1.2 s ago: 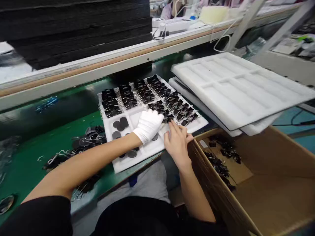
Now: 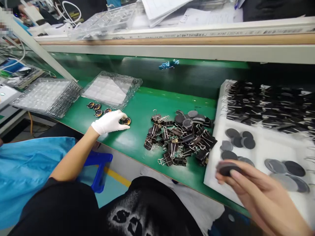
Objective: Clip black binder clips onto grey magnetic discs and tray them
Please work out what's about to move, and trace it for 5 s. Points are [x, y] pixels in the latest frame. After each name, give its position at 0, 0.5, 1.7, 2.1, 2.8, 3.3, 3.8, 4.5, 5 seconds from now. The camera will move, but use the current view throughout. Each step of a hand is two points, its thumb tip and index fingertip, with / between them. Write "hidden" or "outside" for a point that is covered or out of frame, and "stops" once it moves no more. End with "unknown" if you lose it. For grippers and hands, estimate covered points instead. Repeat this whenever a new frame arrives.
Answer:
grey disc: [228, 169] [196, 150] [232, 161] [224, 157] [248, 151] [241, 150] [290, 173] [212, 192] [227, 183]
round black and gold component: [125, 121] [189, 153] hidden hidden hidden hidden hidden hidden hidden
black binder clip: hidden hidden [200, 119] [207, 144] [222, 149] [223, 149] [271, 178] [204, 198] [224, 169]
black binder clip: hidden hidden hidden hidden hidden hidden hidden [187, 162] [196, 168]
left hand: [128, 127]/[127, 118] [187, 156]/[179, 140] [204, 112]/[189, 117] [196, 140]/[181, 135] [210, 153]/[191, 150] [210, 153]/[190, 152] [185, 156]/[179, 153] [191, 163]/[179, 152] [214, 167]/[186, 155]
right hand: [221, 168]/[215, 162] [200, 156]/[199, 149] [231, 162]/[224, 154] [215, 158]/[215, 152] [249, 150]/[244, 148] [238, 149]/[234, 146] [313, 176]/[276, 168] [205, 192]/[202, 189] [213, 183]/[214, 176]

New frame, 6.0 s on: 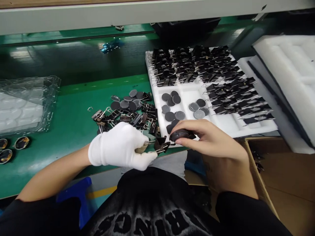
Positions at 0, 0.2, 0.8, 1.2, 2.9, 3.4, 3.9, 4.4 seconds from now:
grey disc: [181, 135] [175, 141] hidden hidden hidden hidden hidden hidden
black binder clip: [190, 136] [185, 140] hidden hidden hidden hidden hidden hidden
black binder clip: [161, 144] [164, 146] [175, 142] [191, 79] hidden hidden hidden hidden
round black and gold component: hidden hidden hidden hidden hidden hidden [88, 135] [80, 127]
left hand: [152, 152]/[131, 151] [155, 155]/[132, 154] [176, 134]/[164, 147] [191, 84]/[182, 80] outside [37, 146]/[26, 141] [88, 140]/[77, 126] [89, 131]/[78, 125]
right hand: [175, 144]/[170, 141] [172, 153]/[165, 147] [187, 140]/[176, 141] [188, 107]/[191, 99] unknown

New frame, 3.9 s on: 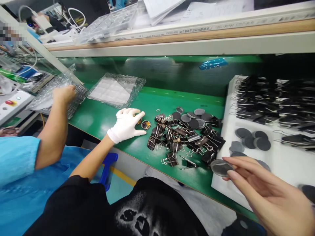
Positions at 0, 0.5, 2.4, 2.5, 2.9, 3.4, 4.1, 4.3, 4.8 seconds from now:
grey disc: hidden [202, 153] [213, 153] [209, 153] [194, 140] [201, 141] [201, 135] [204, 137] [217, 147]
round black and gold component: [146, 125] [145, 116] hidden hidden hidden hidden hidden hidden hidden
black binder clip: hidden hidden hidden [166, 97] [187, 111] [195, 114] [190, 97] [202, 117] [208, 136]
left hand: [144, 129]/[143, 115] [149, 122]/[144, 114] unknown

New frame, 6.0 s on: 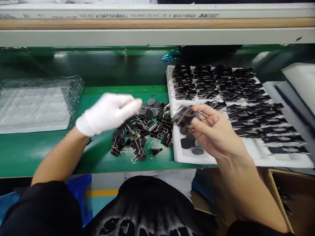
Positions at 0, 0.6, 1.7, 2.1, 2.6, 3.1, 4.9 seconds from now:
grey disc: [187, 123] [172, 123] [170, 133] [178, 118] [176, 120] [212, 144] hidden
black binder clip: [182, 117] [176, 115] [183, 123] [188, 111] [185, 116] [228, 149] hidden
black binder clip: hidden [128, 92] [159, 126] [164, 124] [165, 127] [197, 140] hidden
left hand: [140, 105]/[132, 116] [122, 90]/[115, 103] [149, 133]/[133, 134] [155, 132]/[137, 137] [158, 134]/[140, 139] [203, 140]/[184, 148] [91, 144]/[77, 137]
right hand: [187, 121]/[189, 110] [173, 122]/[169, 120] [170, 137]/[166, 123] [178, 116]/[179, 115] [171, 126]/[177, 118] [206, 143]/[220, 126] unknown

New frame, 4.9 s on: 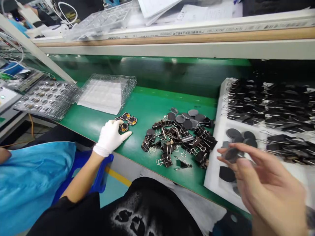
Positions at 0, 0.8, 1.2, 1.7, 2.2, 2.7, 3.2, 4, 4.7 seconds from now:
grey disc: hidden [190, 154] [201, 155] [214, 160] [234, 163] [234, 156] [241, 172] [223, 117] [178, 100]
round black and gold component: [124, 127] [151, 127] [172, 139] [209, 160] hidden hidden hidden hidden hidden
black binder clip: hidden hidden hidden hidden hidden [231, 140] [225, 156] [163, 103] [162, 106]
left hand: [129, 131]/[121, 121] [152, 129]/[152, 123] [200, 149]/[204, 147] [209, 165]/[216, 146] [172, 114]/[159, 114] [223, 130]/[200, 135] [218, 165]/[193, 148] [166, 101]/[150, 106] [167, 83]/[161, 88]

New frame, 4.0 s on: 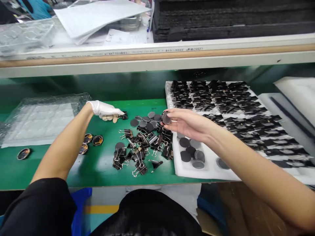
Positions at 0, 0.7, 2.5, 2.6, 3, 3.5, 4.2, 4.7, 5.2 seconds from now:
grey disc: [166, 118] [137, 109] hidden hidden [129, 114] [126, 113] [130, 113] [135, 111] [137, 111]
black binder clip: [124, 115] [125, 118] hidden hidden [123, 116] [122, 115] [125, 113] [131, 111] [133, 111]
black binder clip: hidden hidden [126, 134] [127, 135] [124, 109] [139, 111] [141, 112] stops
left hand: [125, 114]/[112, 122] [122, 96]/[120, 101] [116, 94]/[119, 99] [117, 93]/[118, 102] [125, 113]/[118, 120] [122, 112]/[117, 120] [128, 118]/[127, 112] [133, 118]/[131, 110] [135, 117]/[133, 110]
right hand: [164, 116]/[166, 112] [137, 115]/[133, 110] [128, 129]/[118, 135] [126, 134]/[119, 138] [123, 107]/[128, 106] [133, 102]/[140, 101] [136, 92]/[138, 95] [139, 91]/[140, 92] [140, 92]/[141, 93]

